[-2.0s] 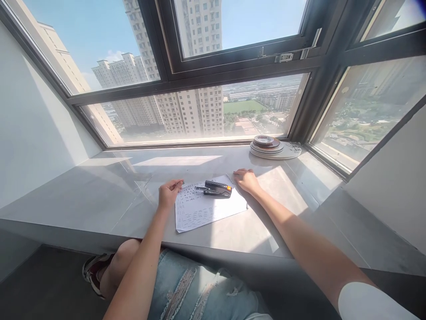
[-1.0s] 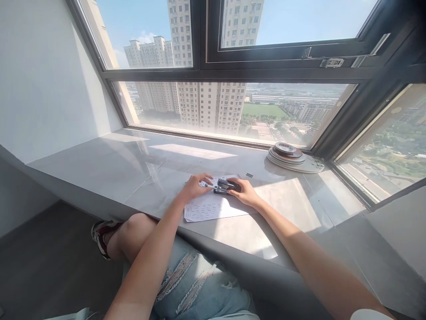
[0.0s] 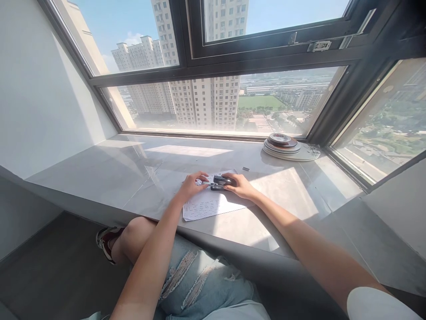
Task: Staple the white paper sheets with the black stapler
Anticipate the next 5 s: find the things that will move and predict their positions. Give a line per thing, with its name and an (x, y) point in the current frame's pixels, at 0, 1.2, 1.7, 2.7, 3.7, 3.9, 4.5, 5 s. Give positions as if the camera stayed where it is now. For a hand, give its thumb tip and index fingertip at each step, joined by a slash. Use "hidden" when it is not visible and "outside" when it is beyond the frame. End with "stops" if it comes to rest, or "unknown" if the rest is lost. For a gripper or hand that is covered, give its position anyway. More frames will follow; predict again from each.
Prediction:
black stapler: (223, 183) (222, 183) (222, 183) (221, 186) (225, 187) (224, 185) (190, 183) (190, 183)
white paper sheets: (212, 199) (212, 199) (212, 199) (210, 198) (211, 212) (210, 213) (205, 232) (205, 232)
left hand: (209, 185)/(209, 178) (207, 187)/(208, 181) (203, 186)/(202, 182) (210, 198)/(208, 189) (212, 194)/(212, 182) (206, 188)/(208, 182) (201, 185)/(206, 183) (196, 186)/(201, 185)
right hand: (224, 186)/(220, 176) (224, 186)/(220, 177) (225, 186)/(220, 177) (223, 192)/(229, 193) (224, 180)/(221, 177) (228, 190)/(221, 179) (251, 168)/(247, 166) (233, 174)/(229, 166)

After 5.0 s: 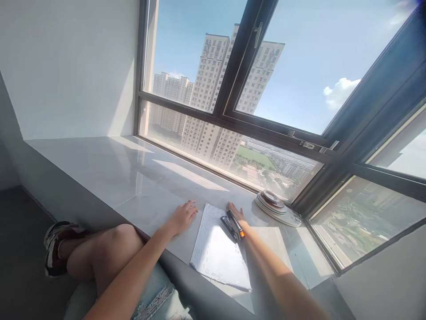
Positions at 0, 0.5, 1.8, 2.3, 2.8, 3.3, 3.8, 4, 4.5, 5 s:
black stapler: (233, 227) (233, 227) (233, 227) (233, 227) (233, 227) (233, 227) (233, 227) (233, 227) (233, 227) (226, 215)
white paper sheets: (220, 247) (182, 227) (177, 230) (175, 230) (175, 230) (175, 230) (175, 230) (174, 230) (193, 237) (204, 241)
left hand: (195, 211)/(198, 213) (161, 195)/(166, 197) (161, 203)/(163, 199) (164, 205)/(165, 201) (164, 205)/(166, 202) (163, 205)/(166, 202) (163, 206)/(167, 203) (164, 206)/(169, 203) (180, 218)/(186, 210) (192, 225)/(199, 214)
right hand: (227, 213)/(226, 204) (191, 197)/(189, 189) (214, 217)/(209, 210) (224, 220)/(216, 216) (224, 221)/(216, 216) (224, 221)/(216, 216) (206, 237)/(196, 230) (208, 238)/(198, 231) (222, 219)/(220, 222) (221, 222)/(219, 211)

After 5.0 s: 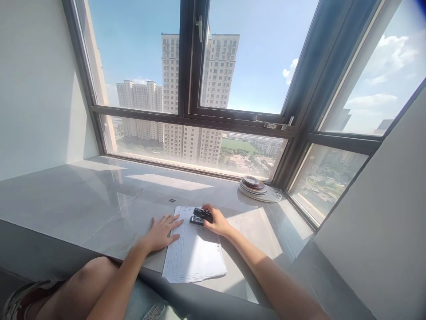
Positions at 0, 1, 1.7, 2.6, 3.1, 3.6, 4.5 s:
black stapler: (202, 216) (227, 205) (229, 218) (225, 219) (221, 221) (221, 222) (218, 221)
left hand: (177, 235)/(183, 221) (192, 217)/(196, 209) (205, 235)/(215, 231) (210, 242)/(218, 230) (211, 243)/(219, 235) stops
right hand: (206, 222)/(201, 212) (225, 202)/(226, 198) (224, 206)/(229, 210) (226, 220)/(219, 216) (214, 214)/(219, 220) stops

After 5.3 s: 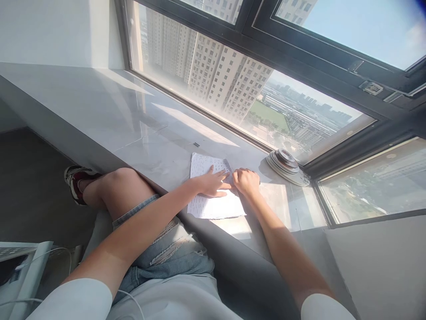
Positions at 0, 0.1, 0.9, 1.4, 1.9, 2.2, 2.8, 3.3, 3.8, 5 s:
black stapler: (235, 179) (235, 178) (239, 176) (246, 172) (250, 166) (233, 168) (228, 171) (220, 177) stops
left hand: (227, 195)/(231, 192) (226, 195)/(230, 192) (226, 195)/(233, 189) (226, 194)/(235, 181) (228, 193)/(235, 187) (222, 185)/(222, 190) (207, 171)/(209, 175) (202, 179)/(205, 173) (204, 182)/(209, 176) (202, 182)/(207, 174)
right hand: (237, 173)/(238, 180) (236, 173)/(237, 179) (237, 170)/(238, 174) (243, 173)/(250, 177) (249, 163)/(251, 170) (233, 165)/(236, 172) (229, 174)/(229, 168) (224, 181)/(223, 173) (233, 180)/(224, 172) (225, 181)/(220, 171)

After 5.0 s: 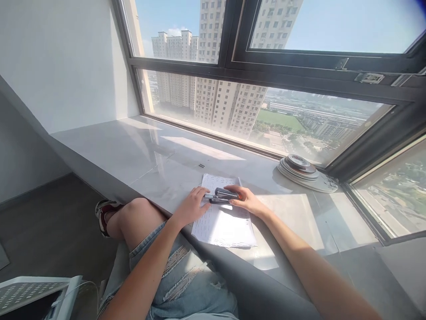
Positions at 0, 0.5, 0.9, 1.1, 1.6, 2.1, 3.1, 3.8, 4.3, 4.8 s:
black stapler: (224, 196) (229, 189) (220, 193) (219, 192) (229, 186) (224, 190) (226, 195) stops
strip of staples: hidden hidden hidden hidden (196, 193) (214, 190) (248, 184) (261, 185) (257, 182) (257, 182)
left hand: (209, 203)/(212, 194) (198, 186)/(203, 179) (189, 186)/(201, 185) (190, 187)/(202, 186) (194, 189)/(202, 186) (213, 201)/(218, 197) (217, 202)/(219, 210) (208, 182)/(209, 187) (200, 172)/(206, 165) (195, 174)/(200, 172)
right hand: (231, 200)/(225, 189) (231, 194)/(228, 185) (232, 200)/(220, 192) (232, 200)/(218, 194) (231, 192)/(229, 185) (224, 195)/(227, 190) (252, 188)/(249, 185) (262, 184)/(259, 182) (268, 183)/(261, 184) (239, 191)/(235, 180)

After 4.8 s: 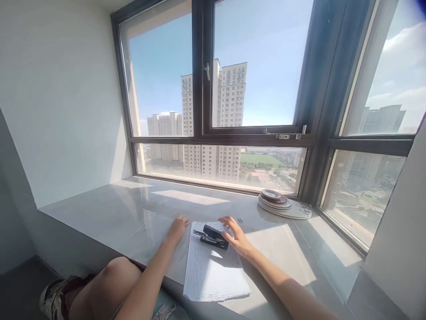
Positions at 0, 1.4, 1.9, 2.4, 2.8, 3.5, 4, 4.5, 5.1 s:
strip of staples: hidden (194, 226) (193, 227) (197, 233) (196, 233) (195, 235) hidden hidden hidden
left hand: (186, 223)/(190, 221) (195, 227)/(197, 226) (195, 226)/(197, 226) (196, 234)/(200, 231) (197, 235)/(200, 234) (198, 235)/(201, 235) (194, 233)/(194, 228) (202, 248)/(203, 229) (196, 237)/(198, 236)

